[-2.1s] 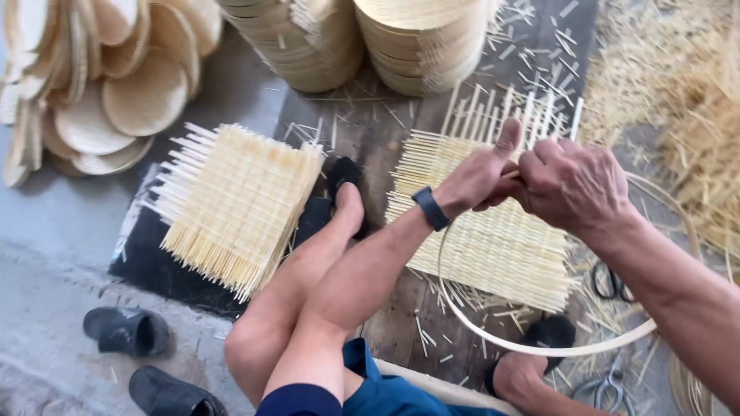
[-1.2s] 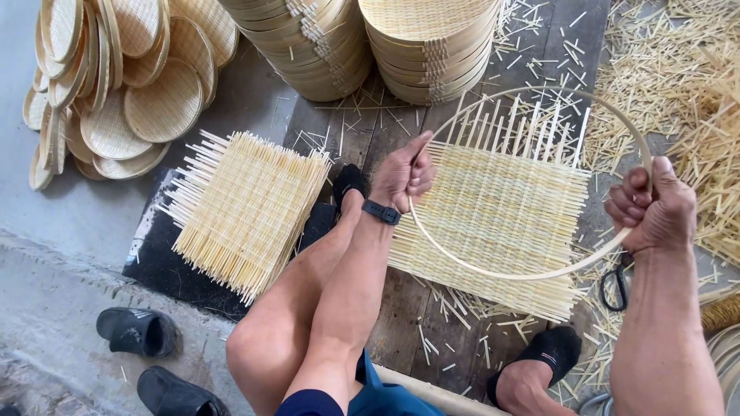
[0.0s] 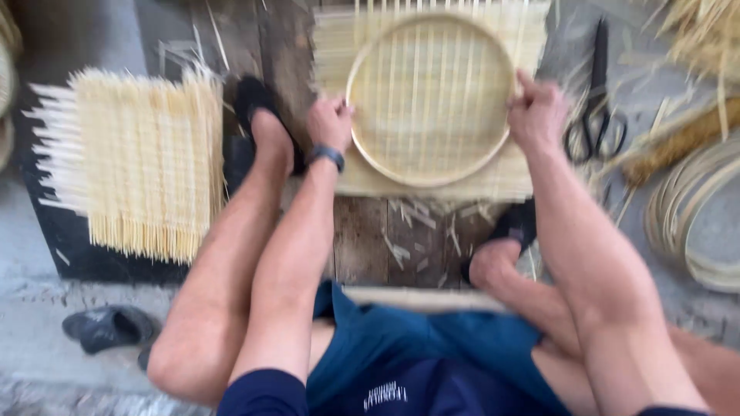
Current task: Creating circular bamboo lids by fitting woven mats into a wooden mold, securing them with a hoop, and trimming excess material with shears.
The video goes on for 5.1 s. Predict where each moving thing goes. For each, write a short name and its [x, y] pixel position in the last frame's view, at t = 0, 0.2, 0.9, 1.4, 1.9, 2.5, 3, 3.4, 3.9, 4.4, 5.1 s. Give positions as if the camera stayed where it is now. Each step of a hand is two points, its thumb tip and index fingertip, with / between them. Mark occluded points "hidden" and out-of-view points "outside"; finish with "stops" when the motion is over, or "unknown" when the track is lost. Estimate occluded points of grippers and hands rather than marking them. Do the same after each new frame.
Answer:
thin bamboo hoop: [431, 101] [429, 94] [437, 89] [444, 91] [445, 94] [436, 111] [440, 102] [435, 111] [440, 77] [413, 95] hidden
woven bamboo mat: [428, 98] [428, 98] [428, 98] [428, 98] [446, 74] [436, 98] [442, 97] [436, 108] [440, 77] [415, 95] [445, 115]
left hand: [349, 107]/[346, 94] [348, 95]/[344, 82] [359, 97]/[353, 84] [363, 100]/[357, 93] [440, 5]/outside [433, 9]/[418, 27] [431, 0]/[414, 29] [368, 37]/[363, 78] [329, 71]/[329, 75] [337, 68]/[350, 70] [366, 55]/[337, 44]
right hand: [513, 101]/[518, 73] [511, 85]/[521, 69] [516, 85]/[526, 77] [519, 87]/[526, 79] [398, 177]/[402, 128] [452, 16]/[453, 24] [497, 16]/[491, 53] [497, 24]/[494, 69] [667, 67]/[690, 86] [491, 94]/[501, 101] [556, 115]/[562, 110]

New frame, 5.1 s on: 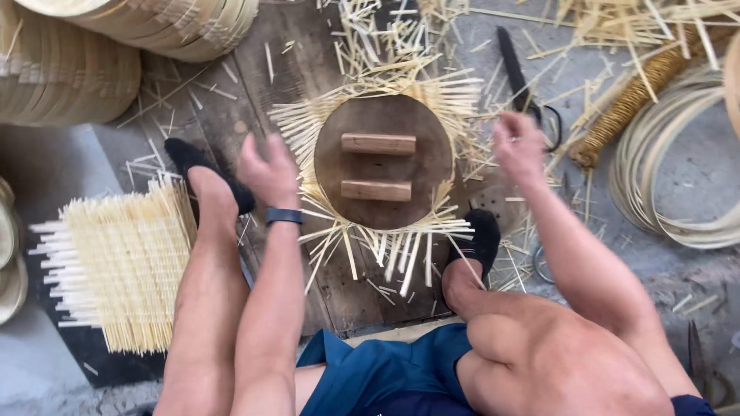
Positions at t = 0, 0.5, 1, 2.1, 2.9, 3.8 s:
woven bamboo mat: [382, 162] [352, 155] [358, 152] [369, 157] [372, 162] [367, 164]
round wooden mold with handles: [383, 162] [352, 153] [358, 152] [369, 154] [372, 162] [368, 164]
large black shears: [523, 95] [508, 113] [495, 146] [459, 131] [453, 121] [418, 105]
left hand: [287, 137]/[262, 132] [388, 148]/[319, 116] [395, 166]/[319, 119] [402, 168]/[332, 125] [394, 194]/[356, 123] [402, 188]/[334, 141]
right hand: [494, 127]/[501, 118] [504, 153]/[510, 151] [496, 172]/[522, 170] [484, 149]/[499, 152] [473, 123]/[495, 121] [455, 123]/[477, 105]

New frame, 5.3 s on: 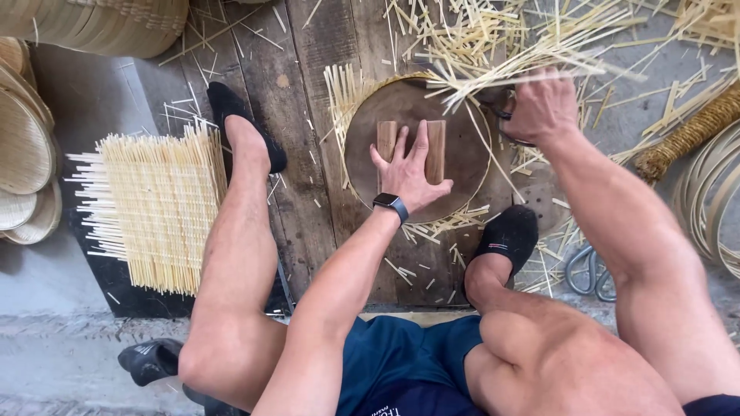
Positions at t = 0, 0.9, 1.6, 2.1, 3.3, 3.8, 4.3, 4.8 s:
large black shears: [495, 102] [516, 100] [485, 93] [478, 93] [654, 144] [624, 111] [505, 122] [581, 74]
left hand: [445, 188]/[423, 120] [413, 184]/[436, 139] [411, 189]/[438, 164] [404, 205]/[433, 183] [392, 203]/[412, 200] [405, 203]/[428, 196] [405, 201]/[431, 193] [425, 157]/[425, 147]
right hand: [515, 111]/[539, 83] [545, 114]/[568, 93] [511, 110]/[534, 78] [513, 116]/[539, 77] [643, 156]/[667, 157] [596, 148]/[618, 149] [531, 148]/[555, 139] [564, 118]/[601, 108]

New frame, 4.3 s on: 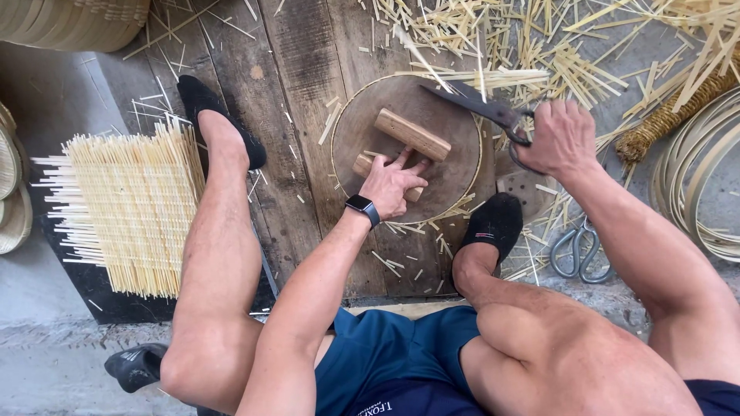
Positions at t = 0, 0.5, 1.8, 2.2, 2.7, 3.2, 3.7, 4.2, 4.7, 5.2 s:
thin bamboo hoop: [406, 149] [410, 151] [409, 155] [413, 154] [421, 140] [412, 128] [408, 91] [432, 79] [321, 77] [354, 102]
woven bamboo mat: hidden hidden hidden hidden hidden hidden [408, 81] [437, 63] [335, 65] [361, 96]
round wooden mold with handles: [406, 149] [410, 151] [409, 155] [413, 153] [421, 139] [412, 128] [420, 106] [441, 97] [480, 156] [462, 145]
large black shears: [497, 113] [574, 62] [587, 71] stops
left hand: [397, 195]/[423, 187] [417, 150]/[417, 140] [343, 129]/[338, 126] [344, 143]/[334, 144] [370, 186]/[374, 187] [397, 192]/[395, 190] [372, 149]/[357, 132] [390, 115]/[386, 74] [263, 72]/[268, 44] [239, 60]/[263, 73]
right hand: [524, 140]/[548, 130] [556, 108]/[593, 97] [474, 168]/[482, 175] [477, 167]/[486, 175] [486, 155]/[489, 159] [468, 166]/[470, 166] [407, 147]/[423, 117] [422, 127]/[423, 103] [508, 175]/[490, 151] [510, 161]/[490, 164]

